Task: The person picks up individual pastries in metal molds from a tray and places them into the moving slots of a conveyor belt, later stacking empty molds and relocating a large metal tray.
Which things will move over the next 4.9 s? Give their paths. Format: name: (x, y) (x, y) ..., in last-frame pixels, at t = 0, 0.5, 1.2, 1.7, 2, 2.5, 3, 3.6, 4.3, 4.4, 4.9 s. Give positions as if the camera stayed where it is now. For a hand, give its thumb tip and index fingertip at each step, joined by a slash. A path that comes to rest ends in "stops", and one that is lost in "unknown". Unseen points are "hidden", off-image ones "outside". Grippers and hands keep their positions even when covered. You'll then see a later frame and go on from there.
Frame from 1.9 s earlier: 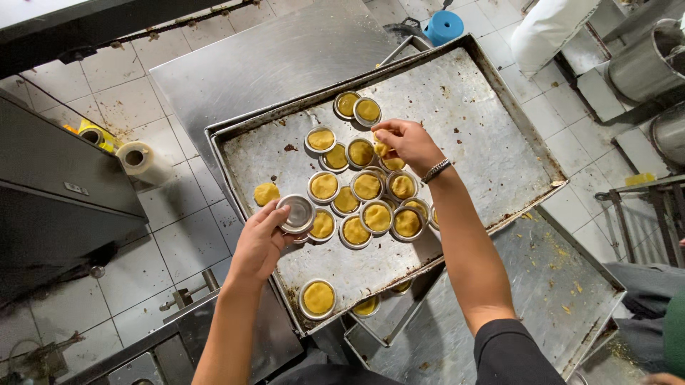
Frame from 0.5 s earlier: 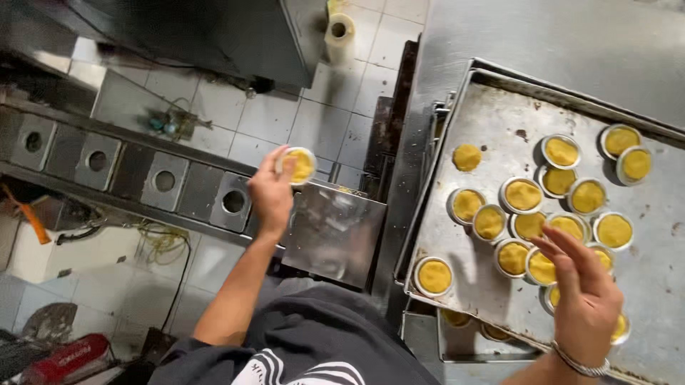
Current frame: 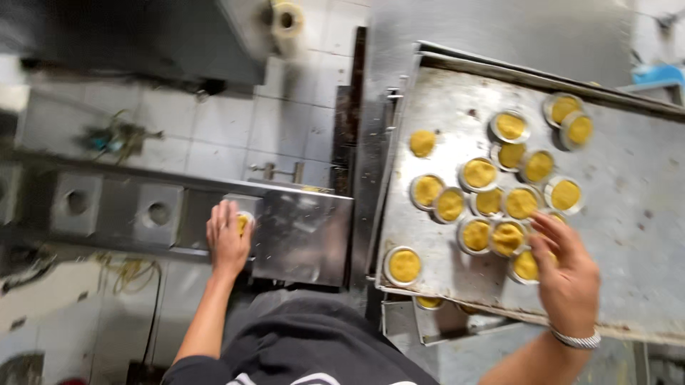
round metal pastry mold: hidden hidden hidden hidden hidden (676, 168) (669, 184) (426, 120) (435, 115) (438, 119) (266, 162)
flat yellow dough piece: (423, 142) (423, 142) (423, 142) (423, 142) (423, 142) (423, 142) (423, 142) (423, 142) (404, 117) (408, 123) (271, 161)
left hand: (250, 227)/(234, 207) (237, 199)/(211, 179) (432, 237)/(453, 190) (397, 210)/(435, 187) (400, 217)/(425, 202) (455, 208)/(479, 174) (521, 221)/(569, 169) (374, 125)/(375, 118) (398, 126)/(394, 103) (406, 128)/(400, 104) (262, 168)/(264, 148)
right hand: (533, 242)/(535, 222) (418, 156)/(437, 124) (495, 256)/(532, 226) (503, 227)/(509, 182) (484, 225)/(486, 186) (542, 197)/(570, 152) (534, 221)/(558, 167) (444, 184)/(456, 161) (401, 122)/(421, 85) (401, 131)/(403, 110) (414, 175)/(407, 149)

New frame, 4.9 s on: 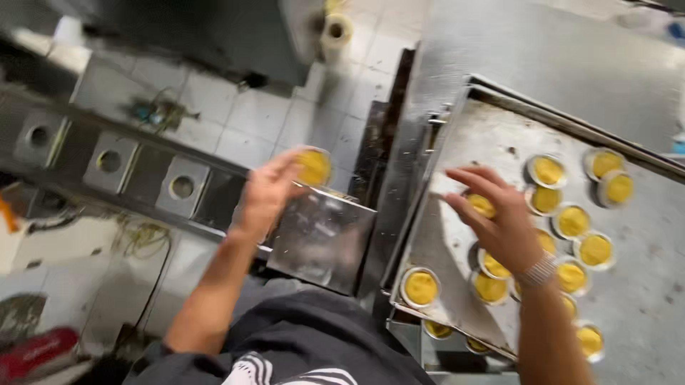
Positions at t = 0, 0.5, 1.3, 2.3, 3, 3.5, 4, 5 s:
round metal pastry mold: (311, 167) (225, 208) (211, 198) hidden hidden hidden hidden hidden
flat yellow dough piece: (311, 167) (226, 208) (211, 198) hidden hidden hidden hidden hidden
stack of metal pastry molds: hidden hidden hidden (462, 204) (479, 203) (471, 214) (539, 181) (520, 241)
stack of metal pastry molds: hidden hidden hidden (589, 210) (573, 243) (649, 288) (595, 280) (571, 337)
left hand: (300, 171)/(305, 153) (237, 216)/(215, 199) (429, 221)/(449, 212) (442, 223)/(476, 193) (458, 213)/(485, 200) (450, 227)/(484, 216) (512, 187)/(550, 194) (502, 261)/(533, 248)
right hand: (447, 205)/(444, 179) (504, 256)/(504, 215) (488, 256)/(494, 225) (558, 229)/(587, 193) (545, 259)/(565, 230) (607, 292)/(638, 268) (574, 297)/(584, 269) (550, 363)/(568, 325)

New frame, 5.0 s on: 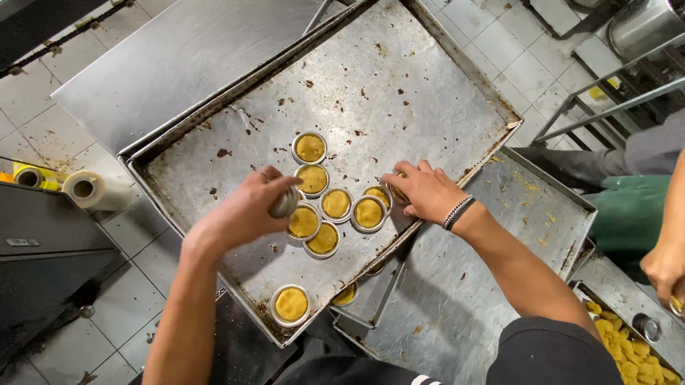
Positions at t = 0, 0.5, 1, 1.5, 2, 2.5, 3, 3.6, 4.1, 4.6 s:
stack of metal pastry molds: (284, 201) (293, 259) (302, 312) (285, 289) (281, 277) (292, 234) (300, 253) (279, 215) (296, 231) (305, 241)
stack of metal pastry molds: (397, 190) (362, 216) (367, 210) (356, 169) (304, 153) (332, 206) (327, 208) (293, 178) (339, 171) (328, 162)
left hand: (289, 227)/(298, 191) (298, 238)/(312, 220) (284, 314)/(309, 282) (292, 313)/(301, 302) (294, 302)/(304, 280) (289, 257)/(294, 223) (297, 272)/(310, 241) (295, 222)/(298, 210) (290, 259)/(293, 225) (333, 247)/(327, 244)
right hand: (409, 218)/(388, 187) (381, 237)/(353, 209) (383, 238)/(365, 199) (359, 197)/(353, 157) (325, 178)/(299, 151) (355, 229)/(330, 202) (338, 233)/(326, 195) (310, 193)/(291, 172) (361, 193)/(340, 161) (332, 185)/(331, 150)

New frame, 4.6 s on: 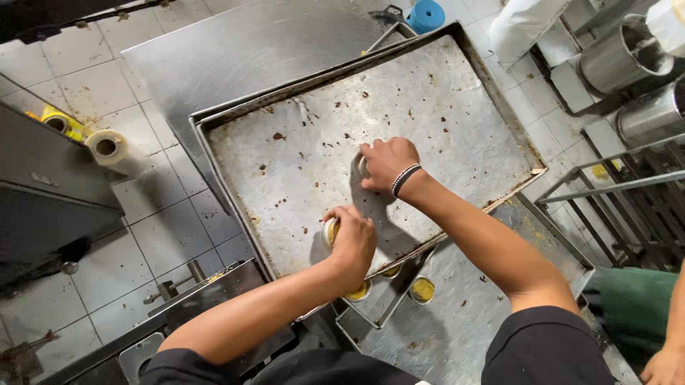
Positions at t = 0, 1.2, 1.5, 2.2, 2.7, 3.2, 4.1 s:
stack of metal pastry molds: (334, 231) outside outside outside outside outside outside
stack of metal pastry molds: (365, 166) (178, 275) outside outside outside outside outside
left hand: (360, 241)/(353, 238) outside outside outside outside outside outside
right hand: (364, 188)/(369, 157) (182, 300)/(163, 254) outside outside outside outside outside

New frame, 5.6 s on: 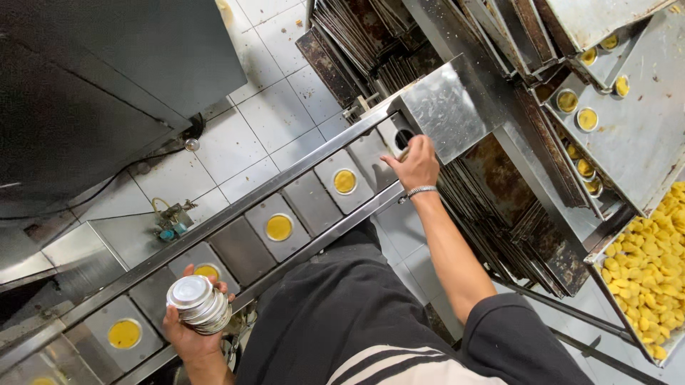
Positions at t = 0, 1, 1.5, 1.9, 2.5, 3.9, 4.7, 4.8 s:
stack of metal pastry molds: (200, 304) (297, 266) (341, 281) (320, 291) (250, 290) (229, 269) (216, 279) (216, 280)
stack of metal pastry molds: (407, 153) (382, 149) (383, 155) (377, 154) (338, 182) (319, 190) (338, 179) (335, 180)
left hand: (172, 312)/(193, 274) (284, 277)/(284, 239) (327, 292)/(322, 253) (304, 303)/(299, 261) (231, 297)/(239, 262) (230, 257)/(216, 248) (192, 288)/(205, 255) (191, 290)/(205, 254)
right hand: (380, 161)/(410, 151) (376, 125)/(374, 142) (380, 173)/(382, 151) (375, 173)/(374, 148) (336, 199)/(335, 170) (316, 214)/(309, 186) (323, 201)/(326, 171) (323, 203)/(324, 177)

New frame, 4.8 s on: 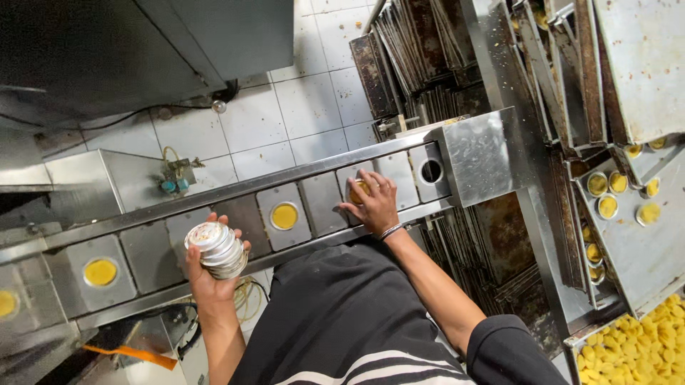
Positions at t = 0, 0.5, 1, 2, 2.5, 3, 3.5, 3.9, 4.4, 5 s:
stack of metal pastry molds: (216, 250) (217, 248) (226, 246) (300, 211) (397, 177) (392, 186) (386, 202) (411, 175) (376, 210) (404, 184)
stack of metal pastry molds: (360, 190) (400, 180) (374, 187) (393, 187) hidden hidden hidden hidden hidden hidden
left hand: (190, 253)/(213, 221) (193, 251)/(214, 218) (204, 249)/(224, 218) (292, 208)/(306, 179) (401, 202)/(396, 170) (393, 208)/(392, 179) (404, 205)/(381, 194) (432, 187)/(415, 160) (359, 202)/(357, 199) (421, 198)/(403, 175)
right hand: (340, 209)/(350, 184) (379, 187)/(390, 174) (355, 201)/(367, 181) (414, 228)/(427, 217) (471, 244)/(480, 235) (531, 212)/(539, 200) (535, 189)/(538, 175) (534, 181)/(537, 166) (542, 172)/(544, 157) (544, 174)/(547, 155)

